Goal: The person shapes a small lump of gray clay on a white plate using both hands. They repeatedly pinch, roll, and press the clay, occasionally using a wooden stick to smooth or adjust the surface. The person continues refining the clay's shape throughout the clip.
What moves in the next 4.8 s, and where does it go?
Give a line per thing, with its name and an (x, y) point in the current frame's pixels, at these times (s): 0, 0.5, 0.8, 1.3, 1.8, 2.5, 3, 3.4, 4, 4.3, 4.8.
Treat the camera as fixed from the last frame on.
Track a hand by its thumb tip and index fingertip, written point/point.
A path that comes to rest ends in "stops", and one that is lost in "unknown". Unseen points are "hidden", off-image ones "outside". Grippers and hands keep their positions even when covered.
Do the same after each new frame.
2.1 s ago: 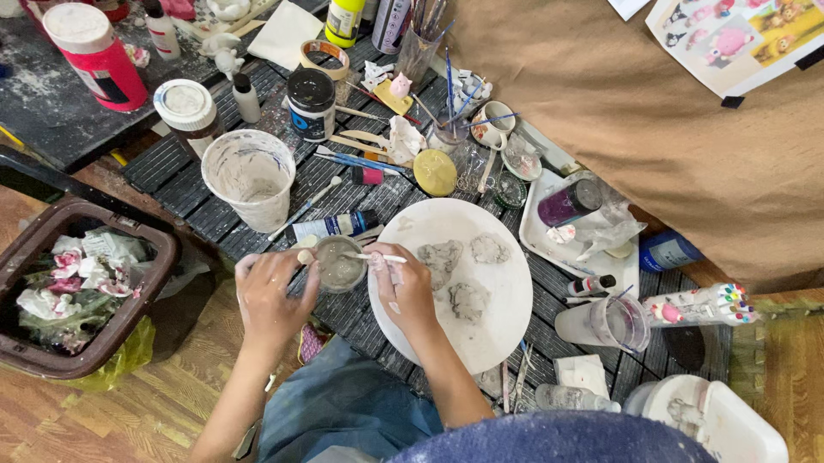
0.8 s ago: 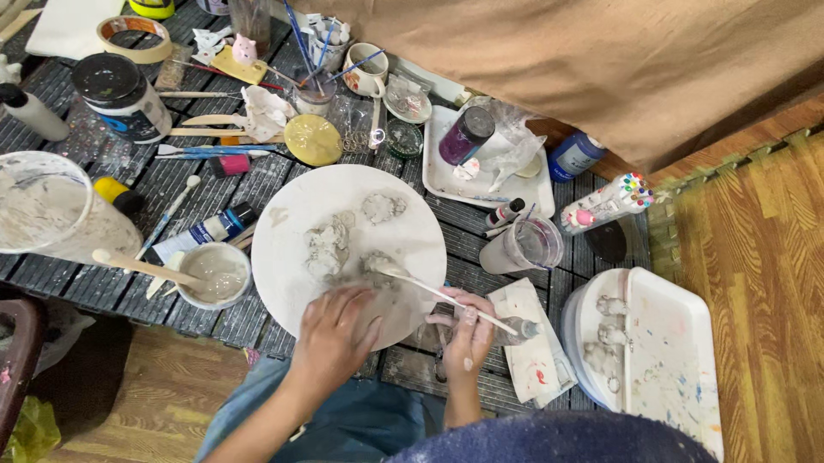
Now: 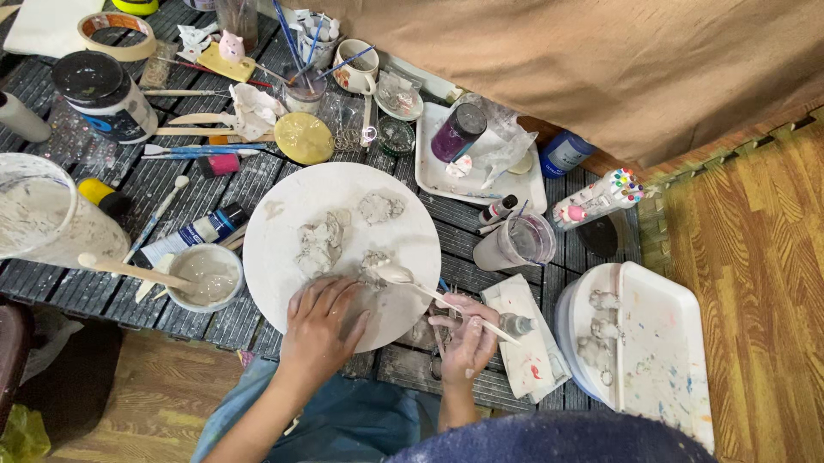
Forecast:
white plastic spoon: (445, 301) (443, 303) (434, 310) (442, 305) (449, 291) (452, 290) (454, 288) (457, 287) (455, 288) (443, 295) (454, 288)
left hand: (364, 317)/(356, 285) (362, 317)/(357, 285) (362, 316)/(355, 283) (363, 316)/(354, 284) (360, 317)/(353, 285) (380, 323)/(367, 277) (391, 314)/(379, 274) (393, 314)/(382, 268) (389, 321)/(370, 277) (383, 320)/(370, 277) (381, 318)/(369, 286)
right hand: (474, 314)/(462, 305) (468, 324)/(456, 313) (465, 326)/(454, 317) (478, 321)/(467, 311) (481, 303)/(472, 294) (484, 300)/(468, 291) (486, 297)/(471, 290) (494, 300)/(479, 292) (494, 300)/(480, 291) (478, 313)/(463, 302) (489, 295)/(473, 288)

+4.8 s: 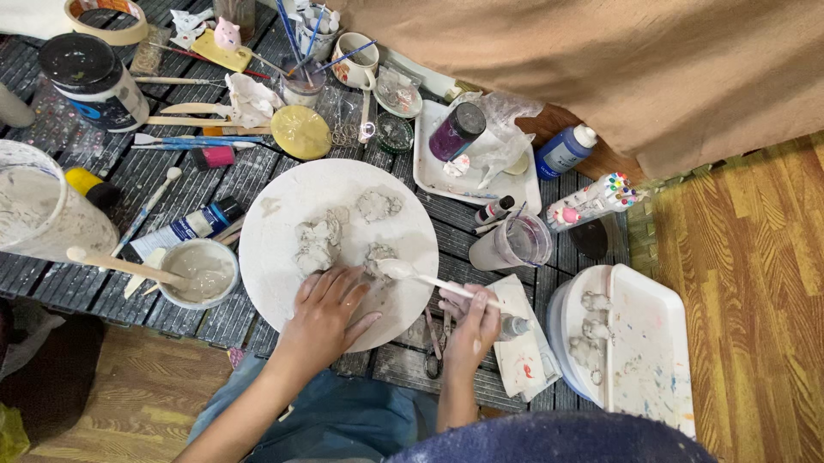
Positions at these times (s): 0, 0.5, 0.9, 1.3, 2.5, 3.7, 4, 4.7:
white plastic spoon: (448, 287) (458, 276) (457, 278) (461, 281) (293, 273) (468, 274) (452, 275) (454, 284)
left hand: (375, 316)/(364, 285) (375, 317)/(360, 283) (374, 317)/(361, 282) (374, 316)/(361, 282) (224, 306)/(196, 284) (338, 329)/(337, 313) (317, 323)/(315, 304) (306, 319)/(311, 301)
right hand: (482, 294)/(467, 287) (487, 267)/(476, 269) (492, 278)/(478, 275) (493, 279)/(485, 276) (305, 274)/(301, 267) (499, 279)/(490, 273) (484, 278)/(479, 276) (474, 291)/(471, 285)

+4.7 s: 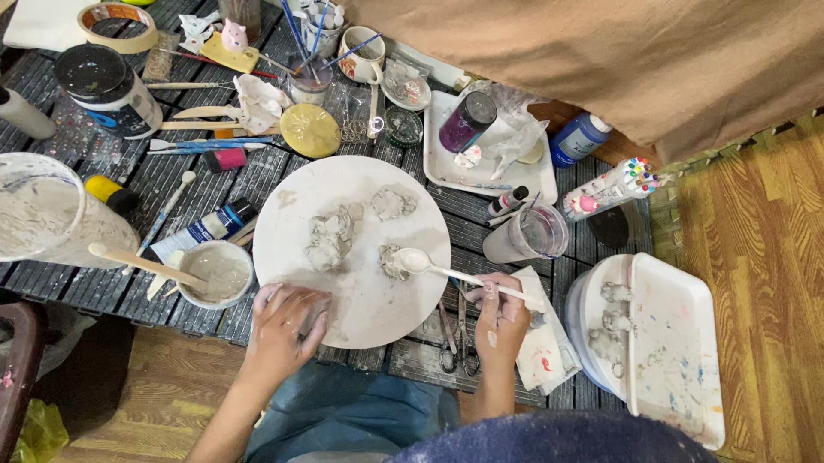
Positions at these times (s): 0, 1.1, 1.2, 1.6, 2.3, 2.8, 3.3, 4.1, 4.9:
white plastic spoon: (469, 278) (476, 292) (476, 290) (465, 299) (494, 297) (255, 247) (253, 212) stops
small gray clay lump: (393, 261) (393, 289) (394, 288) (388, 291) (388, 292) (393, 289) (393, 288) (376, 296) (378, 301)
left hand: (323, 315)/(327, 297) (326, 316)/(328, 297) (333, 324)/(329, 294) (397, 316)/(369, 274) (383, 324)/(367, 273) (268, 335)/(237, 313) (401, 327)/(380, 270) (376, 315)/(362, 274) (373, 318)/(367, 285)
right hand: (490, 284)/(486, 278) (499, 292)/(497, 289) (500, 290)/(499, 287) (490, 304)/(490, 299) (526, 302)/(519, 298) (269, 245)/(270, 217) (407, 322)/(424, 269) (388, 308)/(382, 278) (397, 310)/(397, 281)

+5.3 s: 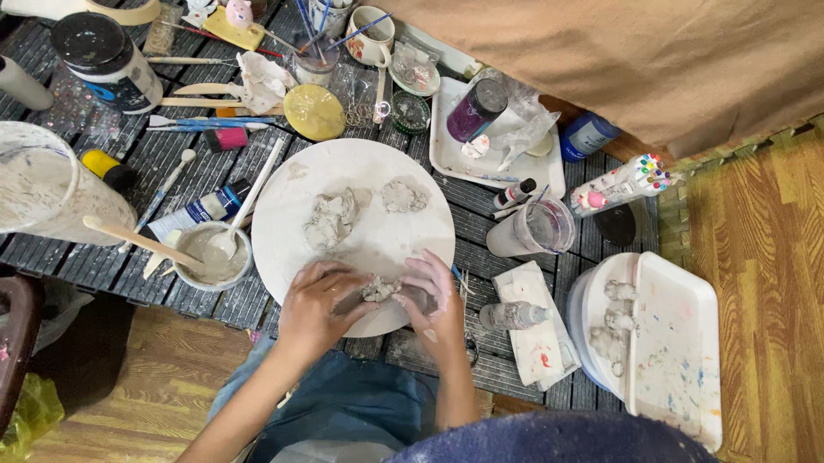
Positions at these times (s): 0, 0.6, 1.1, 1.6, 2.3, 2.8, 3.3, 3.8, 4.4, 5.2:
small gray clay lump: (379, 288) (379, 288) (379, 289) (374, 284) (378, 298) (400, 278) (374, 185) stops
left hand: (373, 308)/(368, 278) (375, 308)/(368, 282) (377, 306)/(370, 284) (372, 304)/(354, 263) (361, 317)/(362, 297) (373, 317)/(362, 270) (366, 309)/(360, 273) (329, 267)/(305, 233) (347, 245)/(330, 196) (367, 292)/(348, 259)
right hand: (399, 302)/(422, 254) (396, 297)/(434, 260) (395, 300)/(414, 269) (384, 305)/(399, 261) (385, 309)/(383, 281) (398, 287)/(403, 256) (377, 197)/(379, 170) (354, 221)/(349, 189) (332, 195)/(333, 198) (433, 206)/(424, 241)

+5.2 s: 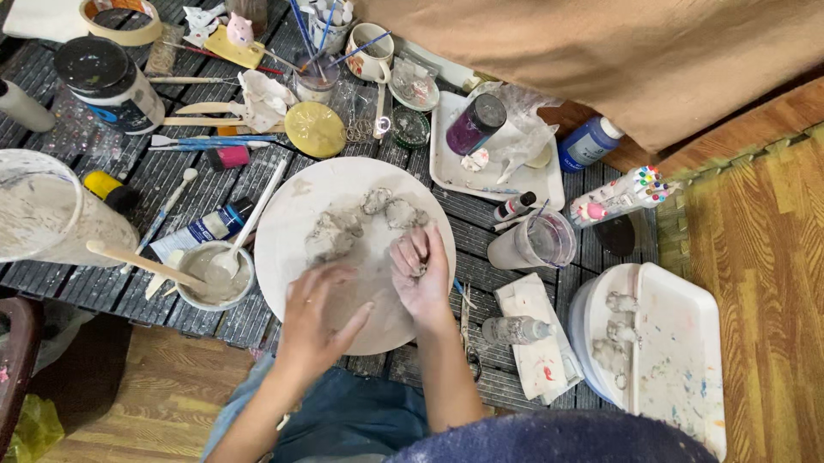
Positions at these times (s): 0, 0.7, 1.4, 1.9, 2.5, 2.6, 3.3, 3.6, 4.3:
rounded gray clay piece: (417, 261) (395, 285) (401, 250) (384, 263) (423, 282) (412, 283) (370, 295) (353, 289) (368, 283)
left hand: (369, 307)/(350, 274) (367, 300)/(361, 274) (309, 296)/(312, 277) (367, 309)/(309, 258) (328, 302)/(323, 267) (317, 296)/(310, 267) (368, 316)/(368, 292) (352, 306)/(356, 268) (364, 296)/(360, 277)
right hand: (434, 219)/(425, 254) (410, 252)/(398, 286) (392, 248)/(393, 232) (374, 266)/(380, 250) (405, 288)/(418, 261) (397, 291)/(410, 261) (372, 305)/(379, 282) (360, 299)/(361, 269) (366, 289)/(372, 273)

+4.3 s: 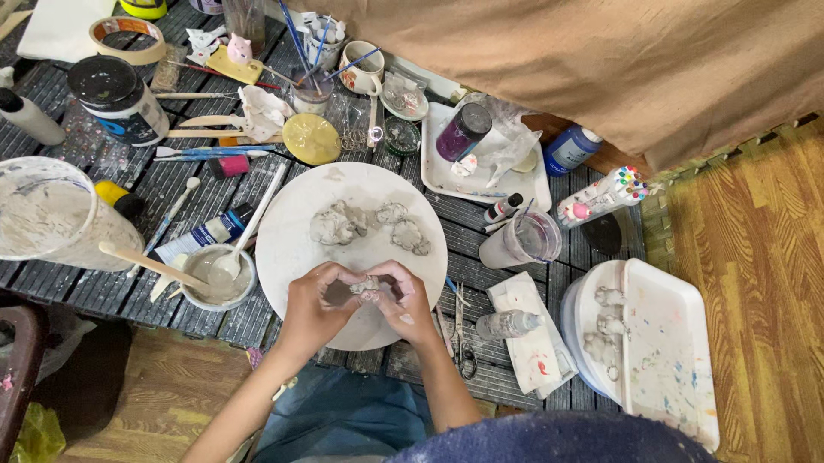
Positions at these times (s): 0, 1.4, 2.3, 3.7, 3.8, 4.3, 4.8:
rounded gray clay piece: (366, 286) (412, 290) (399, 268) (377, 280) (377, 280) (369, 290) (370, 285)
left hand: (362, 298)/(358, 279) (352, 293)/(353, 280) (350, 291)/(350, 279) (367, 311)/(368, 260) (371, 305)/(370, 265) (368, 310)/(366, 276) (365, 304)/(360, 284)
right hand: (363, 292)/(369, 277) (439, 260)/(423, 290) (391, 274)/(392, 262) (370, 294)/(373, 259) (366, 296)/(370, 264) (369, 299)/(365, 270) (371, 291)/(365, 280)

